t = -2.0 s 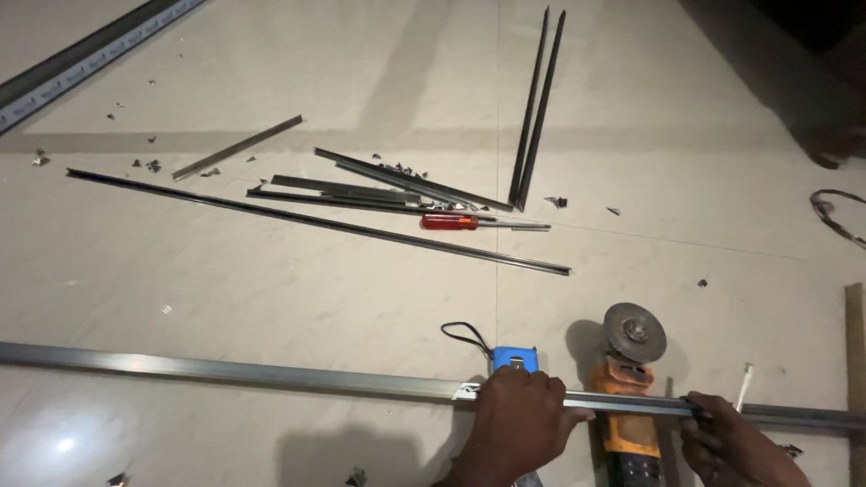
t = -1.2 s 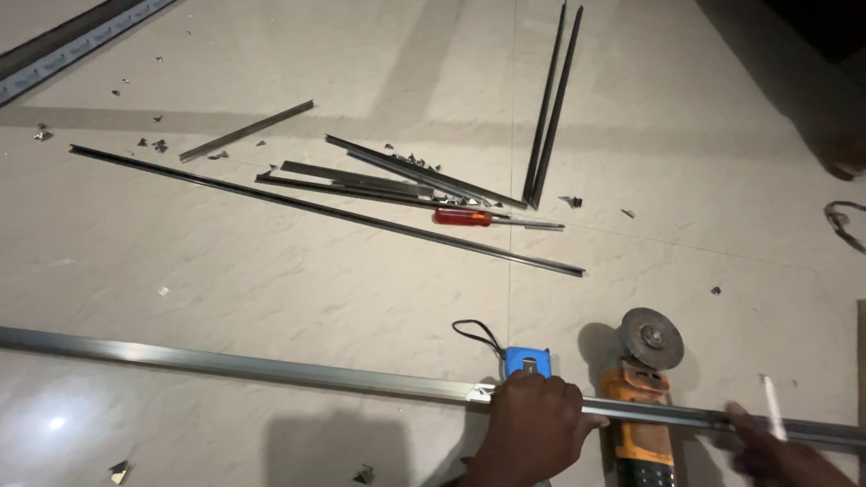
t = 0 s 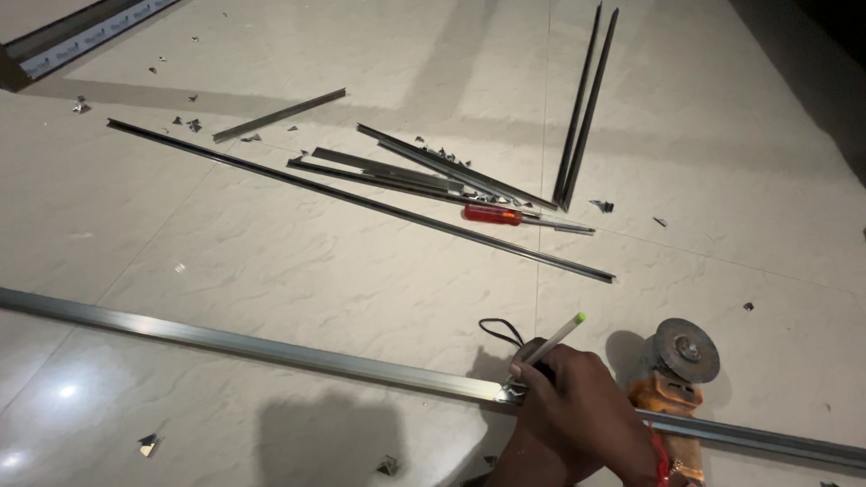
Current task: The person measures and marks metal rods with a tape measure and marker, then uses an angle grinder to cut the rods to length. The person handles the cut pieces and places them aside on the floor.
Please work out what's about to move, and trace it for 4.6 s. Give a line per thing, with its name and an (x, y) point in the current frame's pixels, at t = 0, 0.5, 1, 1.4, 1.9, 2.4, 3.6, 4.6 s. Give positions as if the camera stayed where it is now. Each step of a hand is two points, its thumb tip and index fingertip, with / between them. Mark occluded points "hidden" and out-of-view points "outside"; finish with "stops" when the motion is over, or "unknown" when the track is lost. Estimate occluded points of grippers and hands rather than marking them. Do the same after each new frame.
long gray metal rod: (433, 380) (432, 378) (432, 370) (431, 366) (431, 361) (432, 357) (435, 351) (438, 346)
short dark mitred metal rod: (649, 418) (645, 415) (643, 404) (641, 400) (639, 393) (647, 390) (643, 382) (649, 374)
white pen with green tip: (547, 348) (543, 342) (542, 329) (535, 328) (538, 314) (557, 302) (545, 300) (561, 293)
left hand: (612, 423)/(596, 388) (609, 422)/(595, 391) (609, 417)/(596, 380) (601, 408)/(590, 373) (605, 400)/(594, 372) (611, 393)/(600, 365) (607, 384)/(596, 357) (620, 367)/(625, 351)
right hand: (510, 369)/(528, 381) (509, 363)/(529, 374) (508, 359)/(520, 364) (504, 367)/(509, 364) (505, 349)/(518, 349) (520, 334)/(529, 340) (514, 347)/(514, 340) (529, 332)/(541, 331)

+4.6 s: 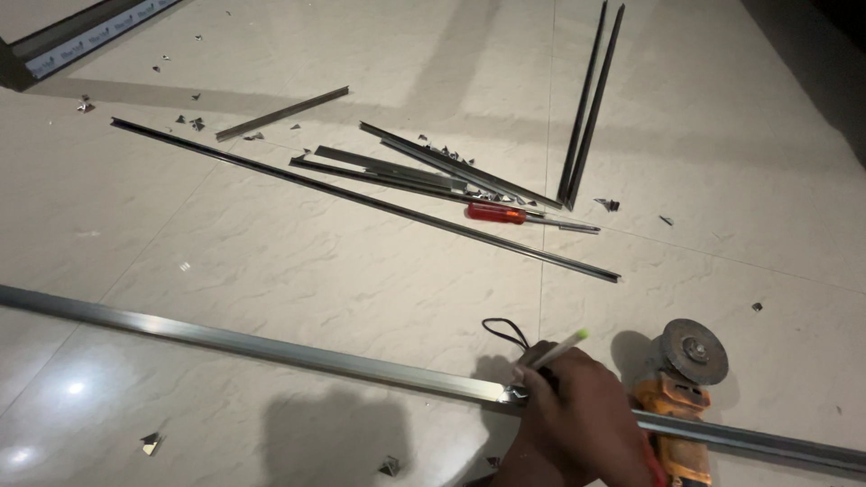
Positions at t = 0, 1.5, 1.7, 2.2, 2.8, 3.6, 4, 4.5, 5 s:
long gray metal rod: (433, 381) (381, 357) (377, 343) (411, 299) (406, 270) (415, 317) (431, 300) (417, 287) (417, 287)
short dark mitred metal rod: (648, 421) (505, 285) stops
white pen with green tip: (549, 356) (365, 363) stops
orange angle grinder: (679, 406) (679, 406) (672, 421) (660, 416) (649, 413) (846, 451) (764, 399) (698, 382) (677, 382)
left hand: (618, 411)/(624, 392) (467, 405)/(464, 365) (474, 375)/(466, 360) (510, 327)/(498, 313) (510, 296)/(499, 279) (501, 337)/(487, 324) (519, 310)/(513, 310) (598, 436)/(626, 410) (584, 452)/(614, 429)
right hand: (524, 375)/(537, 373) (534, 477)/(532, 451) (639, 473)/(655, 462) (638, 441)/(652, 441) (648, 411)/(615, 420) (781, 438)/(765, 429) (721, 398)/(685, 392) (675, 383)/(635, 379) (656, 388)/(634, 389)

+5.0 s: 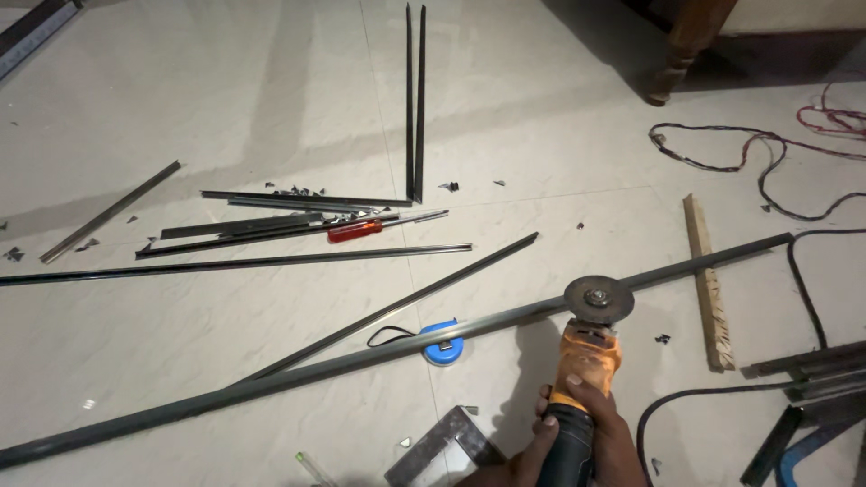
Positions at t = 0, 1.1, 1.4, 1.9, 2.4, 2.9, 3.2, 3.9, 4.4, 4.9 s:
long gray metal rod: (304, 373) (300, 367) (299, 362) (295, 355) (293, 351) (294, 346) stops
orange angle grinder: (585, 372) (528, 368) (512, 361) (496, 352) (488, 347) (485, 338) stops
left hand: (538, 463)/(556, 427) (427, 345)/(413, 339) (429, 337)/(412, 337) (426, 329)/(409, 333) (424, 325)/(408, 332) (423, 322)/(405, 328) stops
right hand: (572, 377)/(556, 383) (514, 393)/(542, 390) (499, 385)/(526, 386) (484, 377)/(513, 379) (478, 372)/(505, 371) (477, 366)/(505, 365) (473, 363)/(502, 365) (471, 363)/(500, 366) (473, 359)/(507, 360) (472, 358)/(502, 359)

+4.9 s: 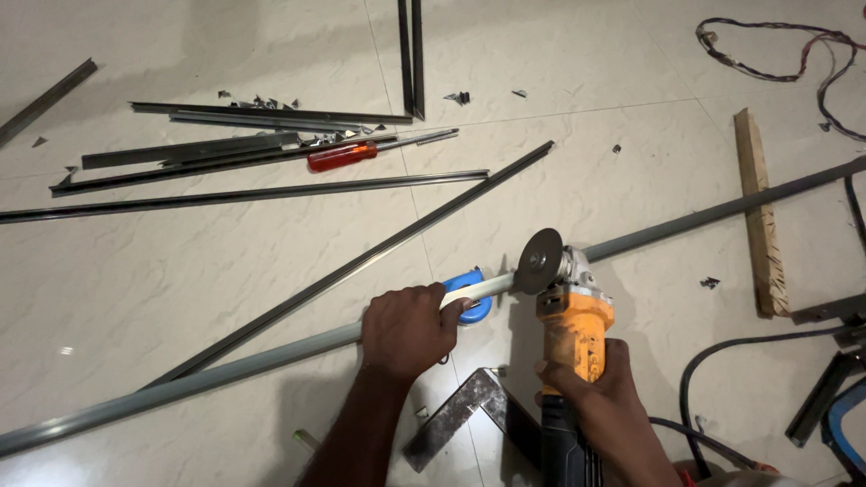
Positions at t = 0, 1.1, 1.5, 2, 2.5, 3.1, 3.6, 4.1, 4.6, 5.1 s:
long gray metal rod: (291, 352) (287, 347) (287, 346) (288, 346) (294, 345) (287, 344) (284, 344) (283, 336) stops
orange angle grinder: (574, 341) (567, 338) (563, 335) (570, 332) (566, 337) (562, 335) (559, 336) (556, 334) stops
right hand: (541, 360)/(574, 354) (534, 356)/(567, 350) (533, 353)/(564, 349) (539, 351)/(570, 347) (533, 355)/(565, 347) (529, 354)/(564, 347) (530, 354)/(561, 348) (526, 352)/(557, 344) stops

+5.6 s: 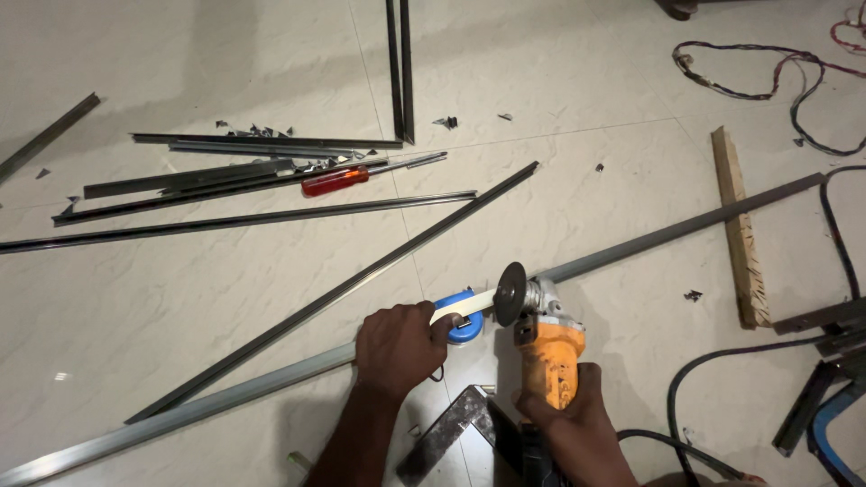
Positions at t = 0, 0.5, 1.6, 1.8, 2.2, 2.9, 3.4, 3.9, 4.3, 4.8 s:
long gray metal rod: (277, 377) (273, 379) (238, 391) (223, 355) (221, 333) stops
short gray metal rod piece: hidden hidden (666, 239) (666, 239) (684, 236) (339, 224) (313, 361) (326, 362) (331, 360) (331, 353)
orange angle grinder: (549, 368) (548, 370) (602, 357) (641, 352) (659, 354) (643, 336) (573, 332) (551, 333) stops
left hand: (453, 318)/(430, 329) (455, 316)/(428, 330) (443, 319)/(415, 329) (405, 285)/(383, 290) (531, 303)/(528, 285) (412, 246)/(398, 239) (420, 300)/(432, 322) (424, 315)/(395, 313) (431, 306)/(407, 329) (463, 330)/(424, 294)
right hand: (519, 392)/(553, 380) (518, 393)/(552, 379) (579, 372)/(602, 370) (617, 363)/(637, 363) (638, 361)/(652, 372) (624, 341)/(624, 352) (557, 372)/(553, 353) (543, 355)/(541, 348) (539, 363)/(543, 336) (549, 354)/(547, 349)

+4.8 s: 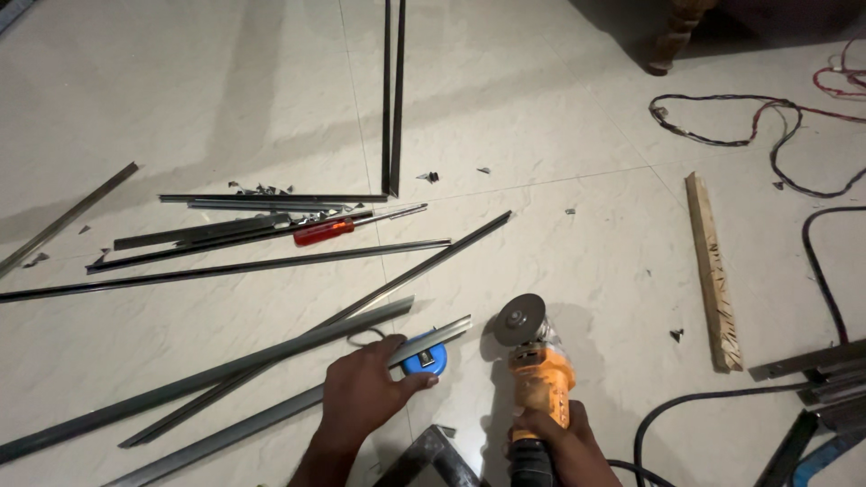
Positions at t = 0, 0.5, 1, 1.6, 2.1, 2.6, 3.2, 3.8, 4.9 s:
short gray metal rod piece: (287, 409) (278, 412) (279, 423) (230, 443) (229, 446) (228, 442) stops
left hand: (436, 385)/(402, 346) (406, 366)/(394, 357) (412, 366)/(389, 377) (417, 367)/(405, 372) (419, 370)/(404, 375) (417, 364)/(408, 371) stops
right hand: (532, 414)/(535, 408) (514, 456)/(507, 428) (512, 455)/(509, 428) (519, 430)/(525, 406) (516, 427)/(524, 415) (517, 426)/(527, 412) (516, 459)/(512, 430) stops

